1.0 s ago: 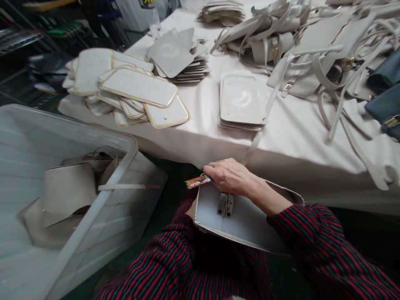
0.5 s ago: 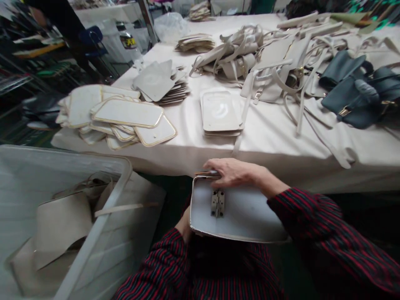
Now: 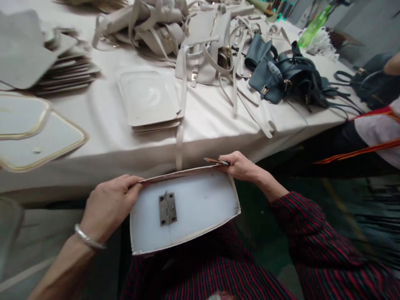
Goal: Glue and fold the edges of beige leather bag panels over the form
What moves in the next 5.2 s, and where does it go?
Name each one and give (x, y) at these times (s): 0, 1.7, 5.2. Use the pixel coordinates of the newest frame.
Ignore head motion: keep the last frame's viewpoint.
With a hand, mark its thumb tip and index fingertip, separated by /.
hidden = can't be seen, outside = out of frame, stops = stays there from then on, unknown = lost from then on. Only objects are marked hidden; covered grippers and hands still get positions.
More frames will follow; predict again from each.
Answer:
white form wrapped in beige leather: (186, 208) (185, 210) (164, 199)
long beige panel with yellow glued edges: (9, 114) (9, 114) outside
flat brown tool with gray tape: (219, 162) (254, 205) (68, 130)
left hand: (145, 182)/(145, 183) (135, 250)/(127, 253) unknown
right hand: (217, 168)/(220, 171) (241, 205)/(238, 203) (49, 143)/(71, 142)

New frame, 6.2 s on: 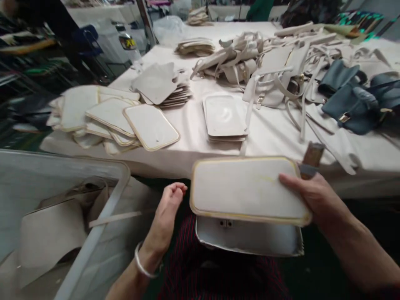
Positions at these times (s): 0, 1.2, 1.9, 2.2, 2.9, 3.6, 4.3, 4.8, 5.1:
white form wrapped in beige leather: (249, 237) (250, 244) (254, 242) (258, 236) (255, 218) (245, 217) (256, 222) (250, 220) (250, 220)
long beige panel with yellow glued edges: (249, 190) (258, 218) (260, 217) (252, 219) (252, 215) (248, 215) (251, 221) stops
flat brown tool with gray tape: (309, 165) (317, 197) (315, 199) (325, 226) (324, 248) (320, 242) (296, 221) (281, 208) (273, 215)
right hand: (277, 173)/(273, 167) (281, 206)/(285, 196) (290, 208)/(287, 203) (303, 225)/(292, 213) (302, 236)/(301, 234) (308, 237)/(300, 229) unknown

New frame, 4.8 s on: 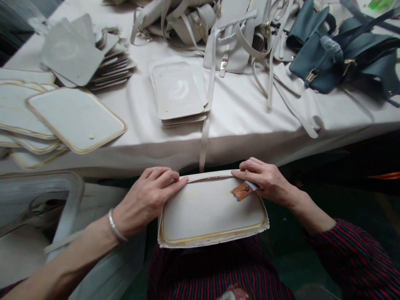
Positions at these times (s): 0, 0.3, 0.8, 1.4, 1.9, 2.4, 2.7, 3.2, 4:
white form wrapped in beige leather: (212, 211) (215, 209) (214, 210) (206, 212) (209, 210) (207, 207) (211, 210) (205, 214) (203, 206)
long beige panel with yellow glued edges: (212, 210) (215, 209) (214, 210) (206, 212) (210, 210) (207, 207) (211, 210) (205, 214) (203, 206)
flat brown tool with gray tape: (246, 189) (238, 198) (242, 198) (226, 151) (260, 162) (252, 187) (263, 180) (284, 208) (278, 232)
left hand: (174, 188)/(189, 180) (208, 195)/(218, 179) (184, 195)/(190, 186) (194, 197)/(204, 176) (209, 187)/(218, 177) (235, 189)/(243, 173) (213, 193)/(221, 178) (254, 195)/(263, 190) (254, 220)/(264, 208)
right hand: (247, 178)/(233, 175) (239, 182)/(226, 176) (246, 186)/(240, 184) (212, 140)/(223, 163) (249, 171)/(248, 167) (256, 181)/(246, 179) (252, 190)/(255, 178) (267, 204)/(262, 203) (269, 221)/(261, 217)

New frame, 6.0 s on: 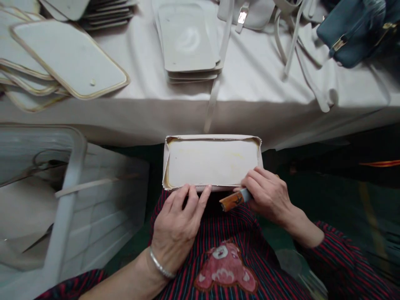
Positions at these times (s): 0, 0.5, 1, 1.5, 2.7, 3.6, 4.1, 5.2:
flat brown tool with gray tape: (239, 198) (252, 190) (294, 182) (273, 178) (332, 175) (271, 138) (258, 134) (298, 112)
left hand: (196, 206)/(208, 187) (218, 207)/(232, 190) (256, 181)/(248, 182) (261, 184)/(258, 185) (250, 198)/(265, 186) (259, 161)/(270, 153) (258, 159)/(260, 153) (251, 162)/(258, 152)
right hand: (246, 188)/(246, 191) (260, 189)/(257, 192) (297, 170)/(287, 178) (277, 164)/(271, 171) (325, 165)/(317, 169) (274, 130)/(262, 133) (261, 141)/(250, 142) (296, 106)/(296, 108)

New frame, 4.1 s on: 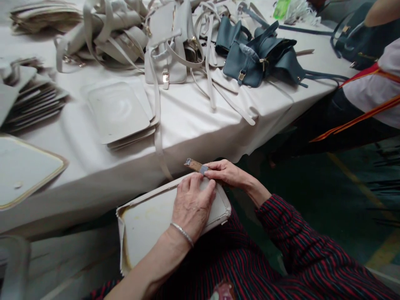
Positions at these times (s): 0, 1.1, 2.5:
flat brown tool with gray tape: (202, 169) (220, 145) (268, 206)
left hand: (213, 192)/(215, 183) (209, 195)/(213, 183) (222, 214)/(216, 206)
right hand: (206, 176)/(200, 178) (216, 142)/(218, 142) (262, 199)/(251, 213)

